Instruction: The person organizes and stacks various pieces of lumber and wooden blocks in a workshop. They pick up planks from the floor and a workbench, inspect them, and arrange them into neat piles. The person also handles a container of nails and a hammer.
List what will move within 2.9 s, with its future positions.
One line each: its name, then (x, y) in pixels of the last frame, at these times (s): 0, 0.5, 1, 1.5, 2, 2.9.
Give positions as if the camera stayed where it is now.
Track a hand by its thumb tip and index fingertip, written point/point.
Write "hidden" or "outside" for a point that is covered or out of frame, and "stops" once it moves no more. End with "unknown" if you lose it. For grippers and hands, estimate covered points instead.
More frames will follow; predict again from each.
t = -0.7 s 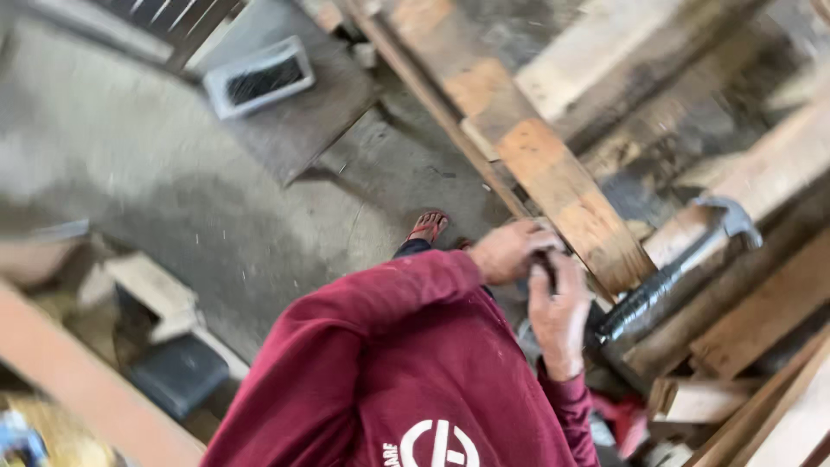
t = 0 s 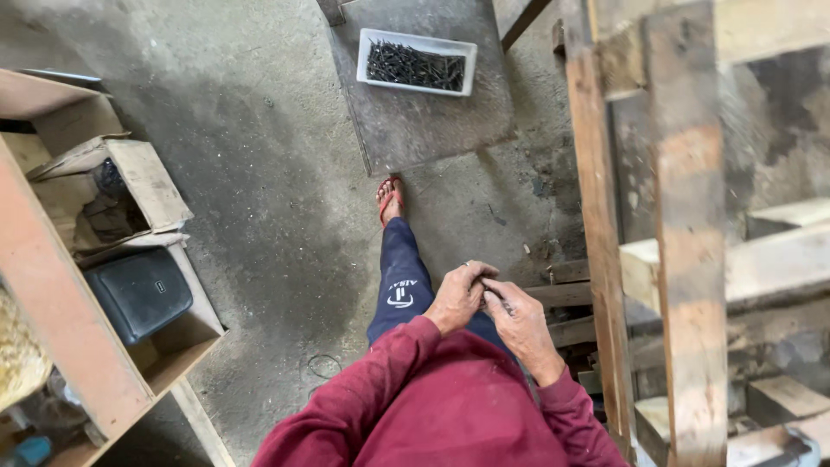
small bunch of dark nails: (482, 287) (399, 91) (392, 77) (394, 71) (418, 48) (394, 64)
left hand: (479, 280)/(492, 270) (403, 96)/(406, 89) (397, 74)/(394, 68) (396, 71)/(394, 65) (407, 26)/(420, 37) (381, 42)/(393, 39)
right hand: (488, 294)/(486, 280) (417, 81)/(418, 71) (402, 76)/(413, 52) (409, 73)/(413, 61) (421, 49)/(419, 39) (427, 62)/(426, 58)

